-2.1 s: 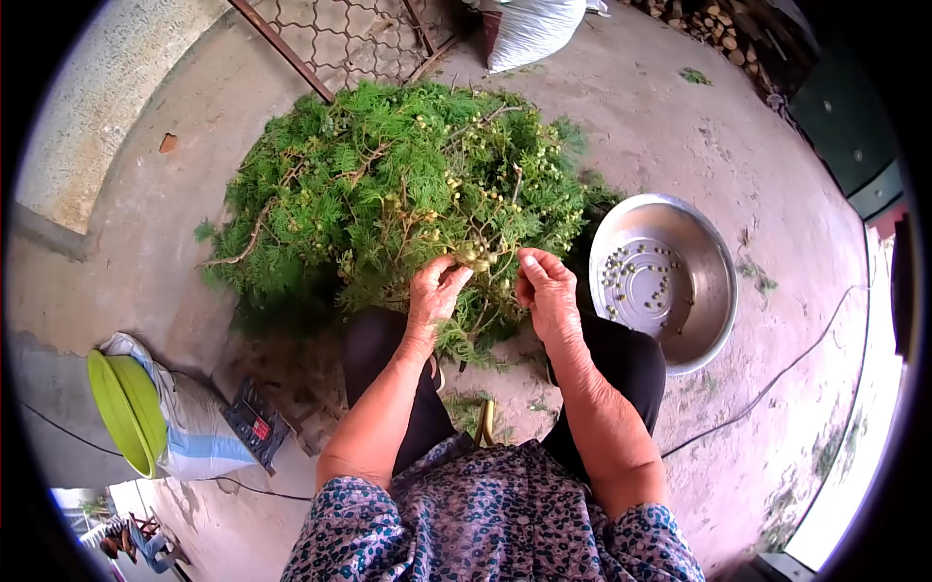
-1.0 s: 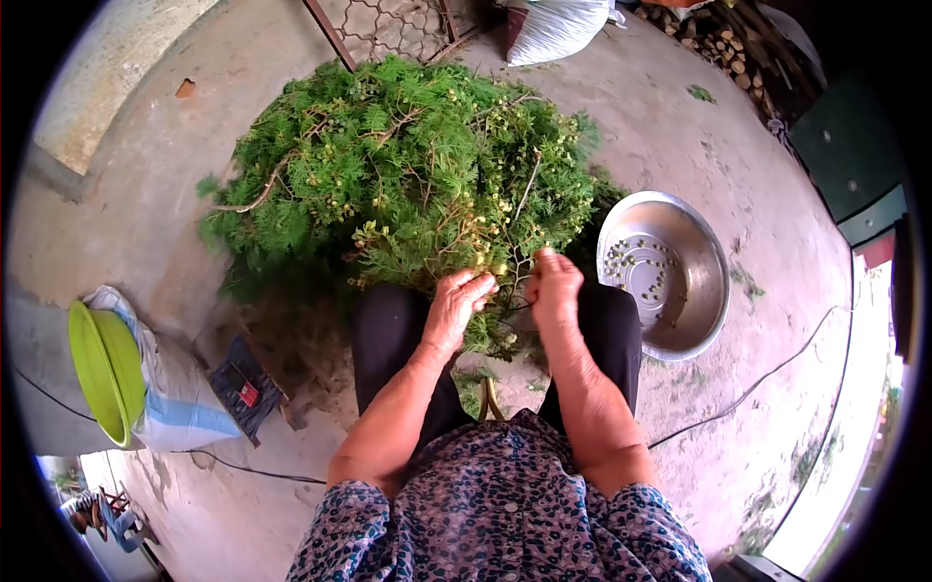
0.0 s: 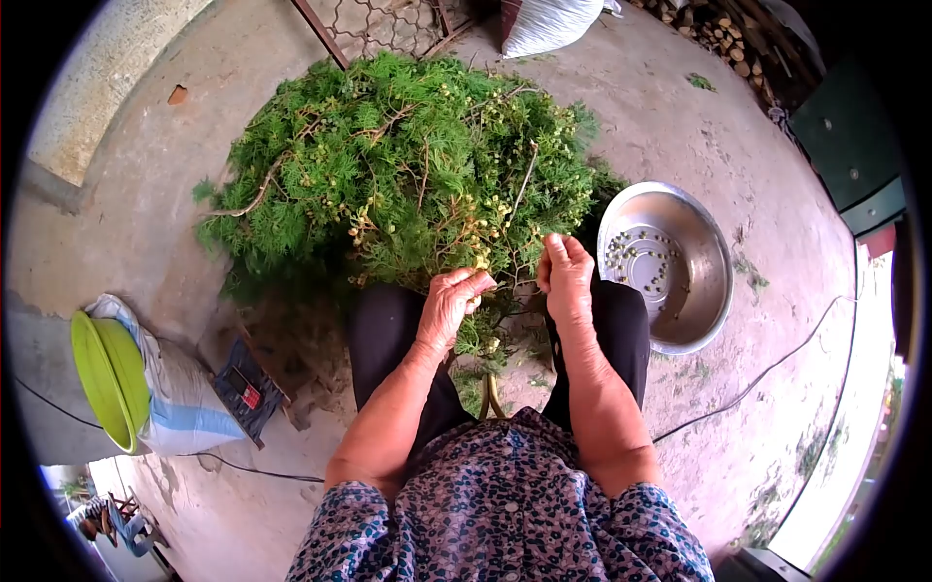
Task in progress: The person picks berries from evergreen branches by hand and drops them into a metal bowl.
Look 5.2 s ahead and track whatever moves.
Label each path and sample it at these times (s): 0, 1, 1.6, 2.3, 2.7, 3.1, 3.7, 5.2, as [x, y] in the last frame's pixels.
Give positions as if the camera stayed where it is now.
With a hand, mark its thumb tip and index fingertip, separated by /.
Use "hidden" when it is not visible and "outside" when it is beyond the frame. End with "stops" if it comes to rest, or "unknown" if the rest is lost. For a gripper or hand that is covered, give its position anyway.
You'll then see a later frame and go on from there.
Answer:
evergreen branch with berries: [463, 253] [466, 253] [477, 258] [464, 256] [464, 261] [466, 263] [445, 270] [455, 264]
left hand: [484, 273]/[491, 282] [493, 291]/[496, 292] [471, 256]/[480, 264] [466, 251]/[476, 257] [504, 284]/[501, 291] [496, 297]/[496, 300] [508, 297]/[515, 288] [459, 277]/[452, 274]
right hand: [549, 235]/[545, 246] [493, 273]/[491, 270] [682, 250]/[668, 248] [501, 298]/[498, 279] [513, 282]/[510, 274] [569, 254]/[559, 258] [484, 330]/[480, 315] [508, 336]/[507, 329]

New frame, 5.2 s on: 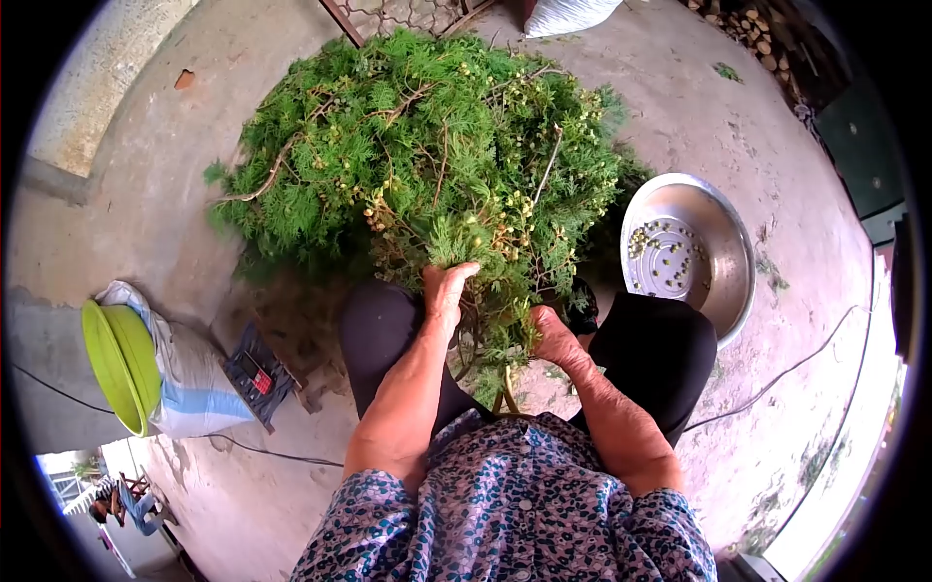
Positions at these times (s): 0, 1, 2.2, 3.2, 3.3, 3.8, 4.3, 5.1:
left hand: [477, 268]/[470, 264] [509, 286]/[510, 284] [512, 276]/[515, 274] [525, 289]/[516, 292] [524, 287]/[519, 288] [528, 290]/[520, 296] [516, 277]/[509, 277] [503, 293]/[503, 290]
right hand: [525, 331]/[525, 325] [511, 277]/[513, 281] [525, 270]/[520, 271] [524, 270]/[523, 267] [531, 266]/[529, 268] [525, 275]/[518, 265] [552, 256]/[547, 255] [523, 285]/[520, 283]

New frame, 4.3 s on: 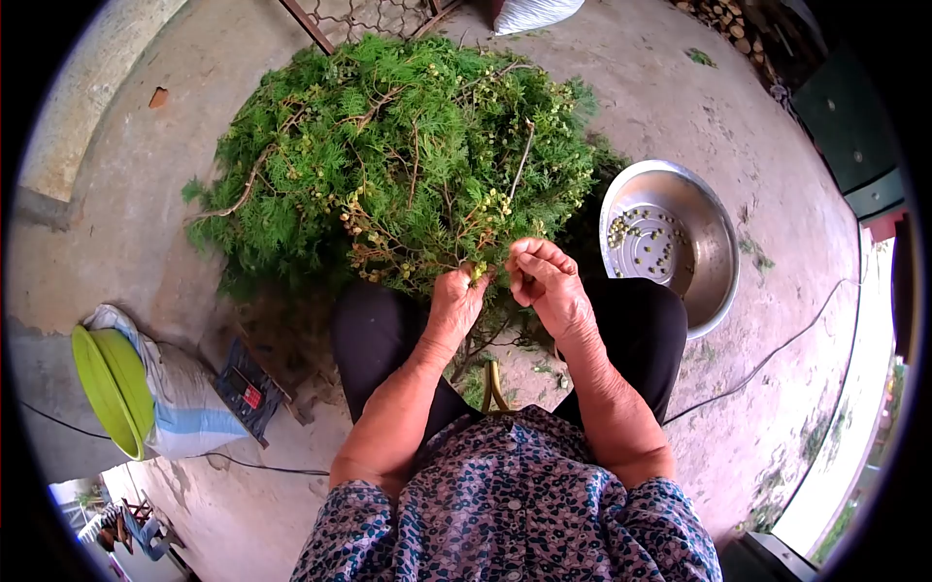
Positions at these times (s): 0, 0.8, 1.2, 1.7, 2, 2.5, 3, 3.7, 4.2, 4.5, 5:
evergreen branch with berries: [459, 247] [458, 252] [457, 255] [448, 250] [449, 250] [440, 251] [444, 232] [443, 223] [451, 259] [471, 249] [484, 242]
left hand: [492, 273]/[486, 274] [482, 290]/[481, 287] [481, 295]/[488, 291] [432, 248]/[444, 252] [437, 244]/[448, 248] [461, 280]/[460, 263] [304, 542]/[317, 542] [393, 489]/[406, 477] [392, 338]/[398, 321] [472, 263]/[476, 263] [480, 259]/[486, 253]
right hand: [525, 250]/[521, 249] [499, 281]/[497, 279] [504, 285]/[502, 286] [644, 239]/[639, 237] [607, 243]/[601, 236] [469, 304]/[469, 298] [495, 282]/[493, 296] [489, 277]/[495, 286] [495, 300]/[495, 285] [492, 310]/[491, 290] [489, 312]/[485, 297]

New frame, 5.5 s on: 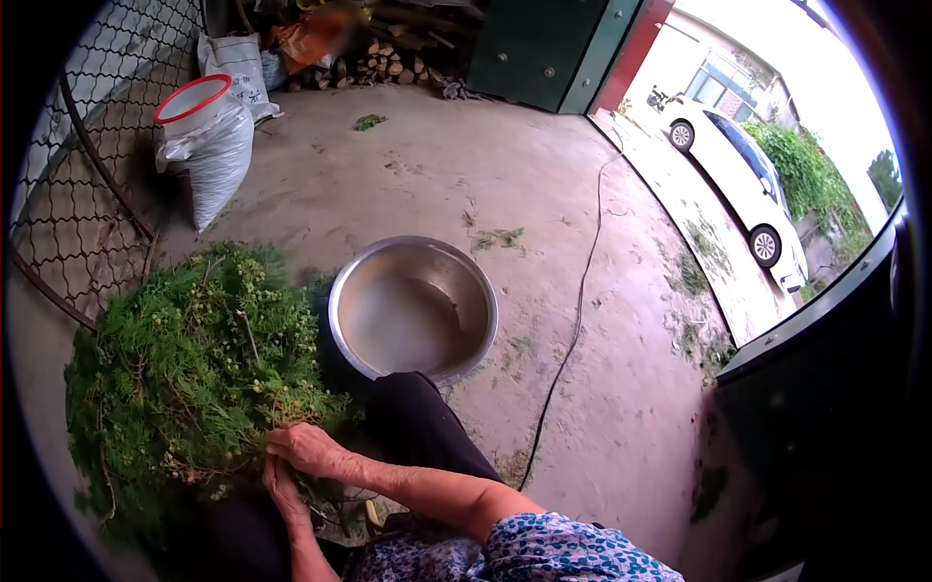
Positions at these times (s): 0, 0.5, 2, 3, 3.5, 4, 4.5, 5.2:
evergreen branch with berries: [262, 436] [261, 449] [256, 465] [260, 466] [260, 465] [264, 467] [260, 471] [253, 474]
left hand: [282, 454]/[286, 446] [287, 464]/[289, 463] [276, 469]/[276, 468] [261, 467]/[268, 470] [259, 466]/[263, 465] [251, 474]/[245, 469] [270, 469]/[262, 463] [273, 475]/[271, 473]
right hand: [276, 455]/[271, 440] [283, 447]/[284, 447] [282, 439]/[278, 441] [334, 372]/[330, 377] [310, 425]/[308, 436] [299, 489]/[281, 478] [293, 478]/[282, 473] [275, 455]/[281, 463]

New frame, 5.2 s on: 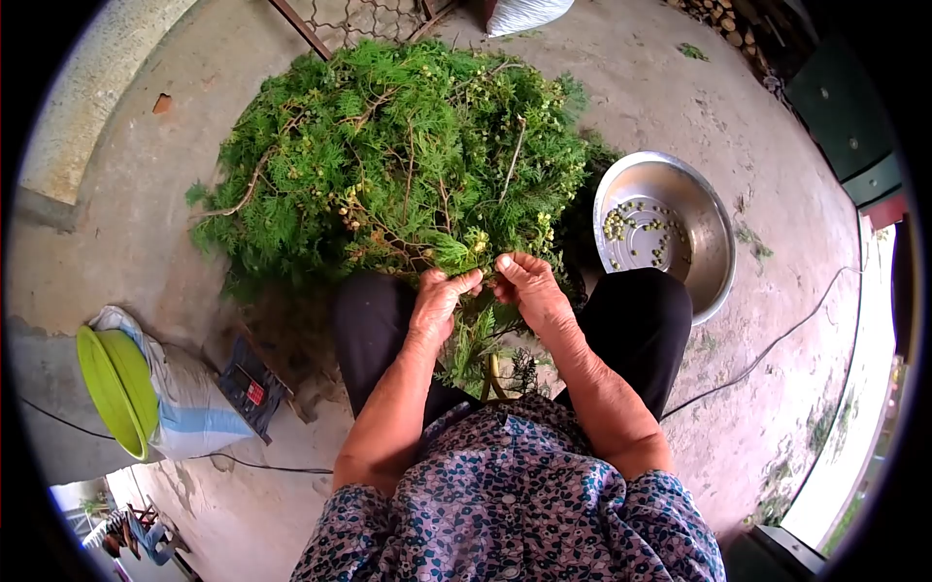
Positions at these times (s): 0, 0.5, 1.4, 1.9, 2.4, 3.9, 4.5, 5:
left hand: [480, 275]/[478, 271] [485, 277]/[485, 271] [479, 267]/[483, 271] [484, 265]/[487, 268] [492, 273]/[486, 273] [491, 279]/[492, 287] [495, 283]/[496, 283] [495, 290]/[493, 292]
right hand: [503, 258]/[497, 270] [499, 259]/[493, 265] [485, 280]/[488, 273] [526, 250]/[523, 249] [496, 273]/[494, 252] [510, 263]/[499, 270] [517, 259]/[509, 276] [513, 264]/[500, 273]

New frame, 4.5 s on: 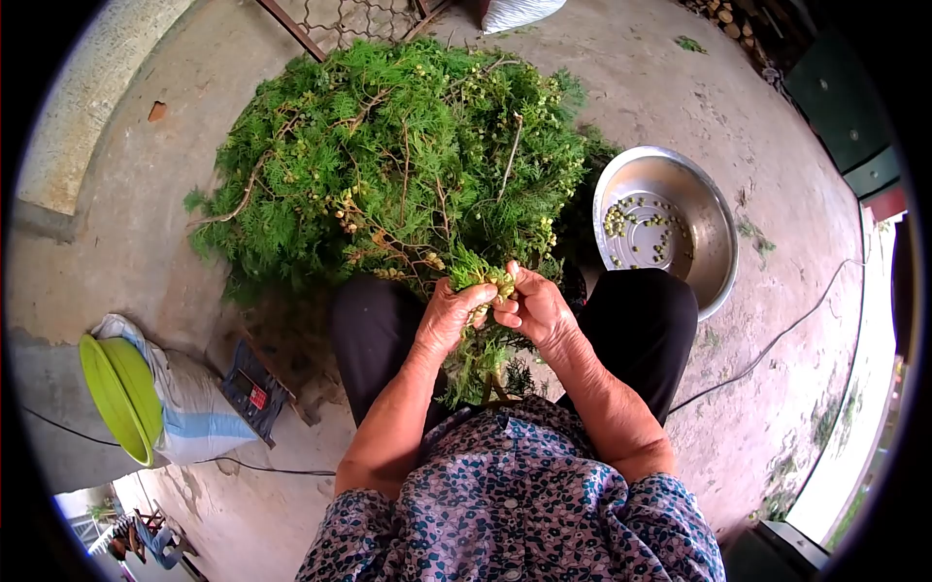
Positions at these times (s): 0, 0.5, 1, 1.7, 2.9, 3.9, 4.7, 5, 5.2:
left hand: [492, 286]/[493, 285] [492, 293]/[490, 295] [496, 292]/[494, 292] [491, 281]/[492, 284] [409, 241]/[414, 260] [471, 281]/[470, 279] [481, 282]/[490, 292] stops
right hand: [514, 260]/[506, 278] [510, 265]/[497, 275] [513, 264]/[506, 278] [505, 265]/[497, 273] [487, 296]/[474, 296] [500, 289]/[492, 284] [512, 279]/[503, 273] [506, 279]/[497, 274] [507, 287]/[496, 274]

